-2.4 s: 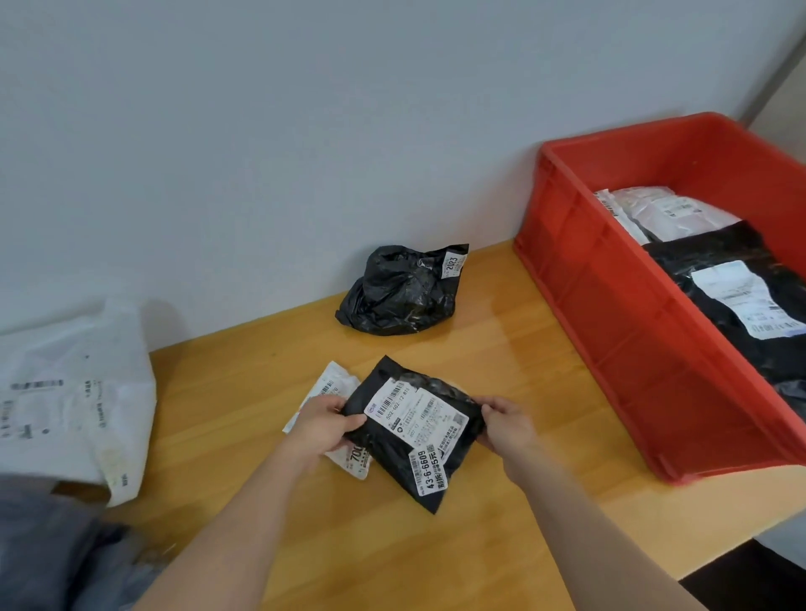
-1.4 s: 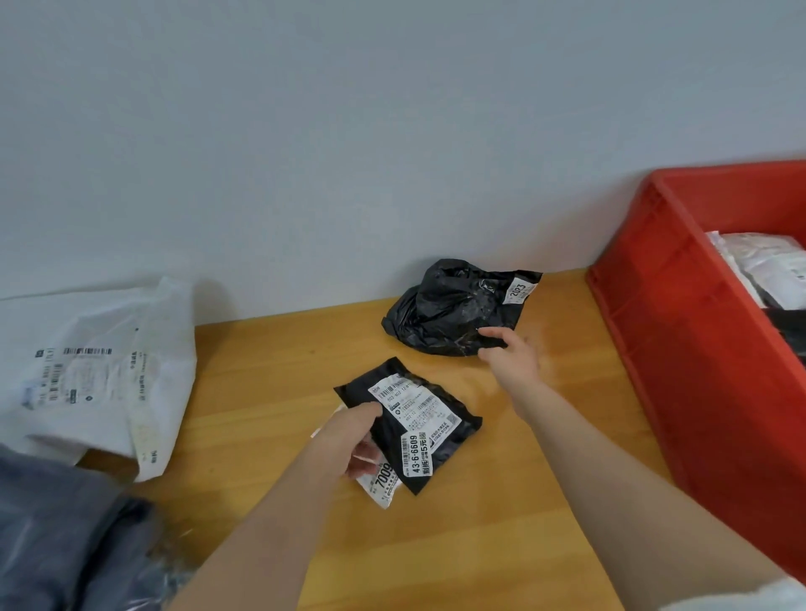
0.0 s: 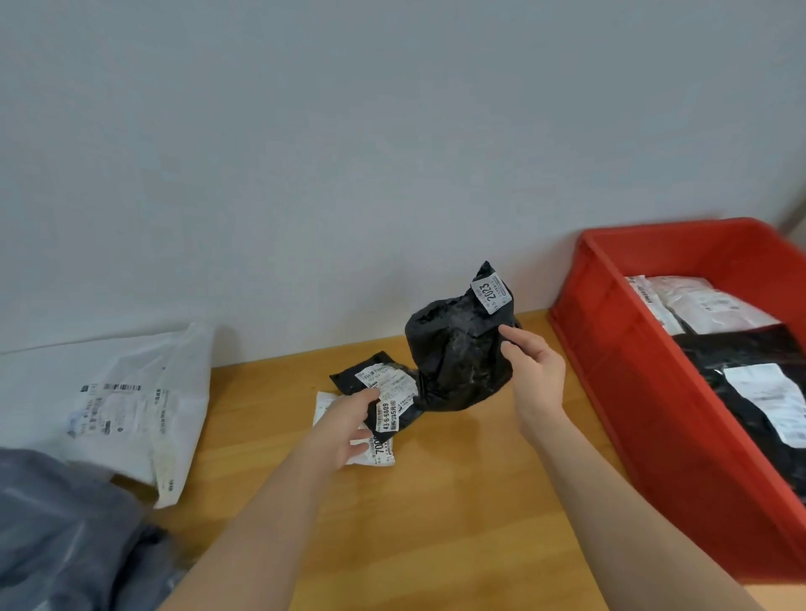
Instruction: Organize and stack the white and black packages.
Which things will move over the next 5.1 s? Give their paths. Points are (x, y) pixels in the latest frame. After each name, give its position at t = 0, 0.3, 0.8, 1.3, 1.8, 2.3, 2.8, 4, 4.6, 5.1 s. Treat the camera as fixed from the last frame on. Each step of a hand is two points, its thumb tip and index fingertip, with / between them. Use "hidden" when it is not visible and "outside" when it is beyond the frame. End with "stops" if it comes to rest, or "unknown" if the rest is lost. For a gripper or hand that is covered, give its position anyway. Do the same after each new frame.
larger black package with 2023 sticker: (458, 346) (444, 397) (422, 455) (453, 456) (464, 497) (462, 516) (463, 517) (474, 588) outside outside
left hand: (380, 389)/(372, 398) (378, 385)/(376, 402) (385, 448)/(384, 443) (441, 484)/(447, 476) (439, 469)/(427, 460) (431, 467)/(439, 462) (369, 450)/(386, 457) (446, 533)/(431, 512) outside/(365, 594) (431, 595)/(450, 551)
right hand: (504, 345)/(499, 325) (510, 375)/(502, 361) (476, 404)/(466, 397) (465, 433)/(478, 412) (499, 484)/(491, 452) (483, 466)/(482, 454) (545, 442)/(556, 439) (561, 523)/(547, 519) (581, 559)/(573, 557) (457, 599)/(456, 564)

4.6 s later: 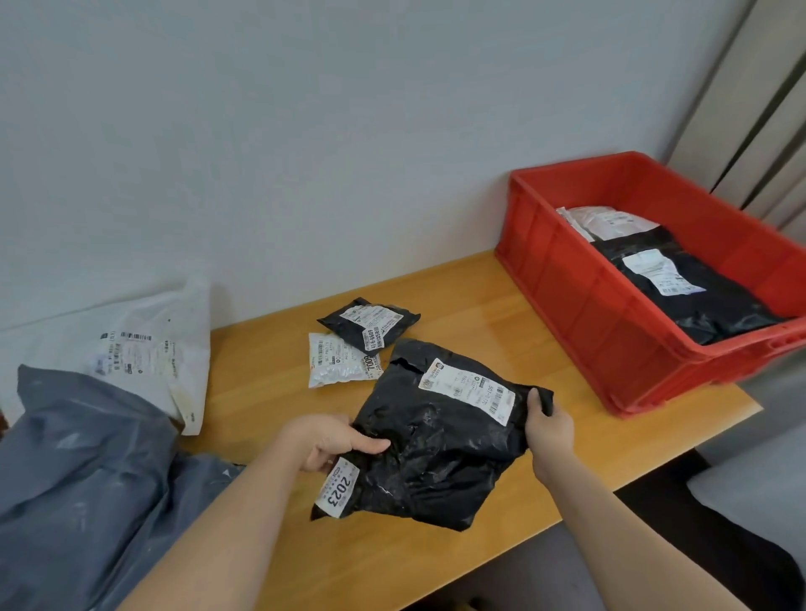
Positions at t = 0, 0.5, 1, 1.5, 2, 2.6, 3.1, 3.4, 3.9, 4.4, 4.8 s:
larger black package with 2023 sticker: (437, 435) (429, 465) (427, 452) (444, 422) (456, 434) (436, 430) (431, 443) (430, 443) (431, 441) (441, 440) (441, 445)
left hand: (395, 452)/(379, 447) (430, 440)/(440, 413) (406, 441)/(421, 393) (373, 410)/(349, 413) (403, 406)/(402, 420) (360, 410)/(359, 407) (411, 479)/(402, 401) (399, 486)/(406, 394) (424, 452)/(422, 403) (428, 417)/(409, 402) (397, 475)/(406, 401)
right hand: (533, 387)/(530, 396) (449, 442)/(446, 425) (451, 442)/(464, 416) (451, 417)/(466, 389) (454, 448)/(468, 403) (453, 424)/(461, 393) (431, 458)/(447, 403) (434, 445)/(455, 384) (430, 451)/(447, 401) (486, 421)/(502, 391) (483, 454)/(486, 401)

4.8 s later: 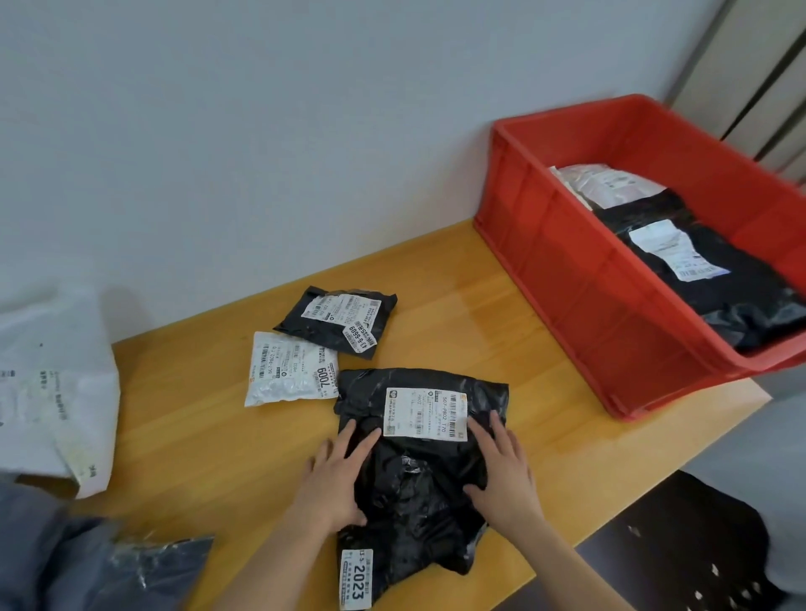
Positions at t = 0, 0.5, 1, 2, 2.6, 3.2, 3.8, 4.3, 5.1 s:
small black package: (338, 320) (338, 320) (338, 320) (339, 303) (368, 341) (408, 386) (424, 421) (448, 422) (481, 350)
small white package: (292, 369) (292, 369) (292, 369) (286, 352) (374, 288) hidden hidden hidden hidden
larger black package with 2023 sticker: (418, 469) (435, 440) (444, 428) (454, 427) (454, 427) (454, 427) (454, 427) (440, 420) (452, 333)
left hand: (366, 517)/(374, 422) (376, 436)/(352, 419) (303, 407)/(304, 417) (279, 363)/(275, 357) (309, 321)/(358, 326) (354, 355)/(391, 380) (434, 389)/(401, 385) (417, 399)/(355, 397) (466, 315)/(472, 321)
right hand: (470, 482)/(471, 416) (521, 425)/(536, 381) (445, 425)/(453, 397) (371, 311)/(369, 312) (405, 365)/(432, 336) (450, 391)/(474, 418) (429, 411)/(449, 392) (457, 402)/(499, 386) (502, 317)/(502, 332)

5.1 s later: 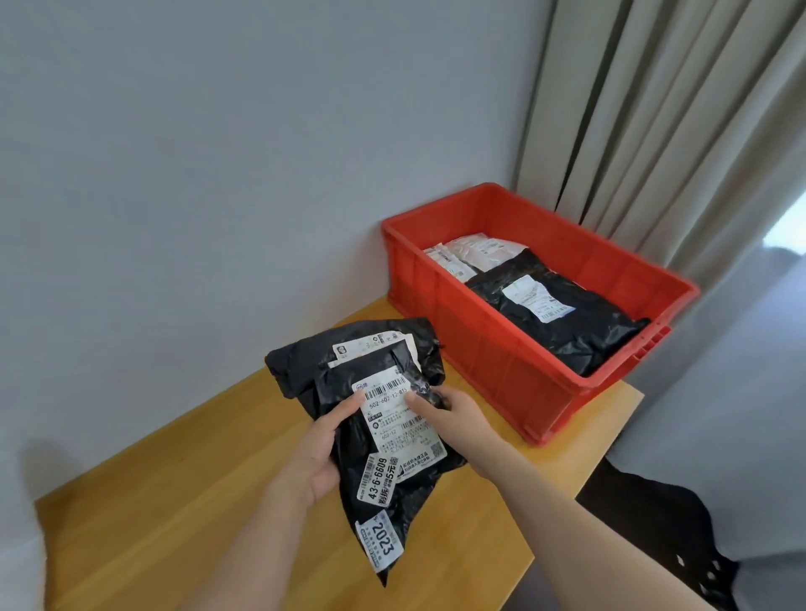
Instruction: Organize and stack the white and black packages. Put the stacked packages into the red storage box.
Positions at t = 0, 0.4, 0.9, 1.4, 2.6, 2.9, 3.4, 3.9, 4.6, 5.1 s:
small black package: (390, 422) (408, 330) (482, 252) (470, 230) (467, 251) (469, 254) (499, 224) (508, 220) hidden hidden
small white package: hidden hidden (501, 182) (497, 182) (446, 225) (438, 231) (454, 259) stops
larger black package with 2023 sticker: (371, 409) (378, 319) (438, 254) (414, 219) (402, 141) (408, 146) (431, 146) (443, 162) (489, 230) (483, 251)
left hand: (372, 396)/(382, 397) (379, 299)/(394, 306) (452, 225)/(460, 237) (429, 210)/(442, 215) (393, 134)/(388, 143) (401, 138)/(395, 148) (423, 137)/(424, 141) (429, 146)/(428, 158) (469, 197)/(464, 217) (468, 246)/(442, 241)
right hand: (401, 390)/(409, 399) (436, 295)/(440, 317) (505, 234)/(511, 269) (503, 233)/(499, 243) (490, 248)/(499, 262) (500, 236)/(502, 250) (493, 248)/(486, 238) (500, 237)/(491, 236) (541, 232)/(545, 226) (516, 258)/(528, 249)

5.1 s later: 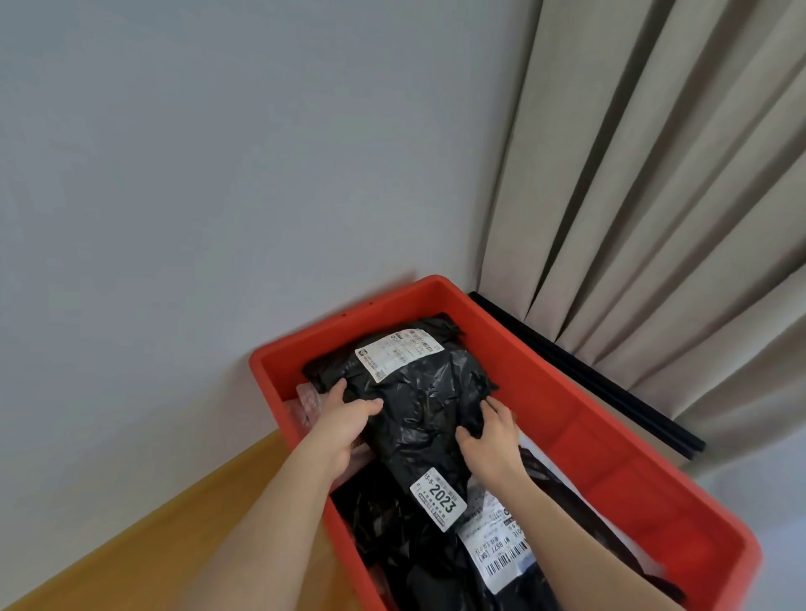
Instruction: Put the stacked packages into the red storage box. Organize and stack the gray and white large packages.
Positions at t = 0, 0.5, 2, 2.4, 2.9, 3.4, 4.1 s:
left hand: (383, 408)/(351, 382) (391, 406)/(362, 374) outside unknown
right hand: (461, 423)/(483, 398) (430, 421)/(465, 393) outside outside outside unknown

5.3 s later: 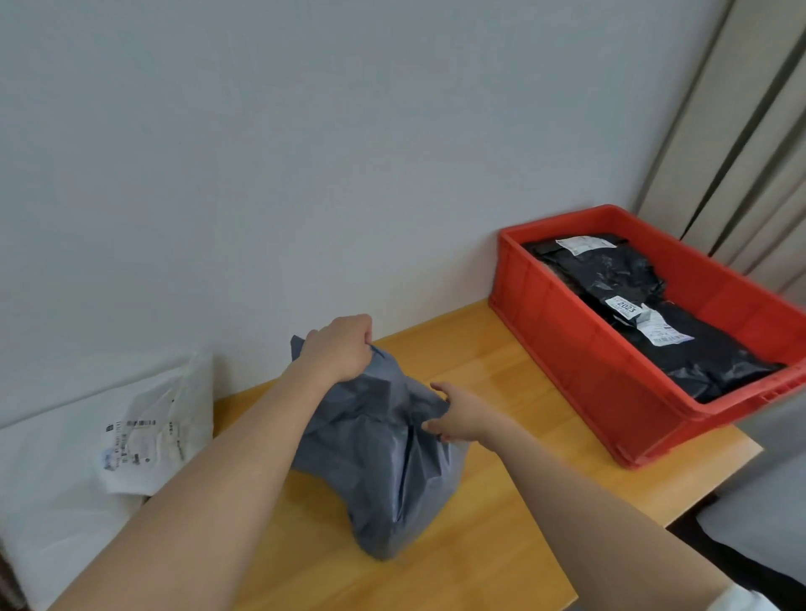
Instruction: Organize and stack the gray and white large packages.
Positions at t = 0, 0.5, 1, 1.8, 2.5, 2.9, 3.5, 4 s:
large gray package: (378, 441) (448, 319) (402, 419) (382, 412) (390, 405) (390, 392) (394, 392) (394, 398)
left hand: (355, 339)/(366, 342) (405, 318)/(405, 329) (353, 390)/(348, 389) (336, 393)/(321, 388) (310, 378)/(321, 387) (282, 375)/(295, 384) (367, 411)/(360, 399) (313, 450)/(288, 438)
right hand: (424, 424)/(432, 381) (500, 354)/(495, 322) (486, 376)/(491, 363) (447, 368)/(457, 374) (482, 353)/(480, 368) (520, 362)/(522, 364) (458, 406)/(464, 373) (482, 417)/(494, 413)

